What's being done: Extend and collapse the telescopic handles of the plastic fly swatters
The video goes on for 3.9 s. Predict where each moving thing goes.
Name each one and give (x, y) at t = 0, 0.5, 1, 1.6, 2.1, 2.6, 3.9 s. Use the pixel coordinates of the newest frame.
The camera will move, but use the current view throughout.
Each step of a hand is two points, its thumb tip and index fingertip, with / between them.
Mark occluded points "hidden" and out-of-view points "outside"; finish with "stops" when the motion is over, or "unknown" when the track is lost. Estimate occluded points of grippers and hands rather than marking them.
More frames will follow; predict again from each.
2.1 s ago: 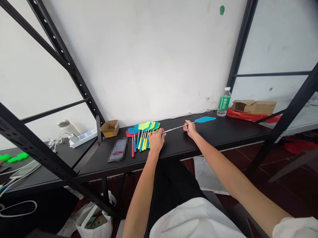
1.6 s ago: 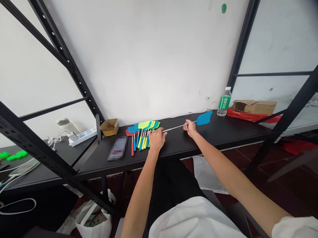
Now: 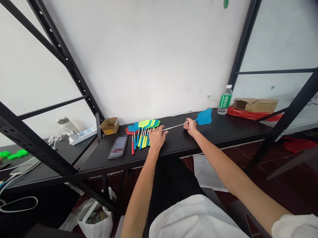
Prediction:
right hand: (186, 117)/(190, 122) (185, 117)/(190, 123) (185, 117)/(190, 123) (185, 118)/(189, 123) (184, 118)/(189, 123) (183, 118)/(187, 124) (178, 121)/(183, 128)

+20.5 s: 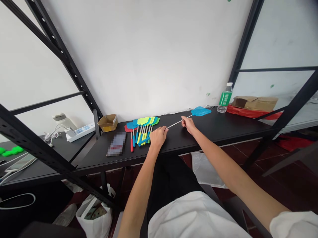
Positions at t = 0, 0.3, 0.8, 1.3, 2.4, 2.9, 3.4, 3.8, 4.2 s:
blue telescopic fly swatter: (177, 123) (178, 123) (177, 123) (183, 131) stops
left hand: (167, 129)/(166, 128) (167, 129)/(166, 130) (168, 130)/(166, 132) (167, 137)/(166, 137) (164, 139)/(164, 141) (161, 138)/(160, 139) stops
right hand: (180, 116)/(184, 122) (182, 115)/(184, 121) (182, 117)/(184, 122) (189, 122)/(190, 131) (190, 124)/(188, 132) (192, 122)/(189, 131) (192, 124)/(194, 133) (193, 123)/(193, 131) (193, 122)/(199, 134)

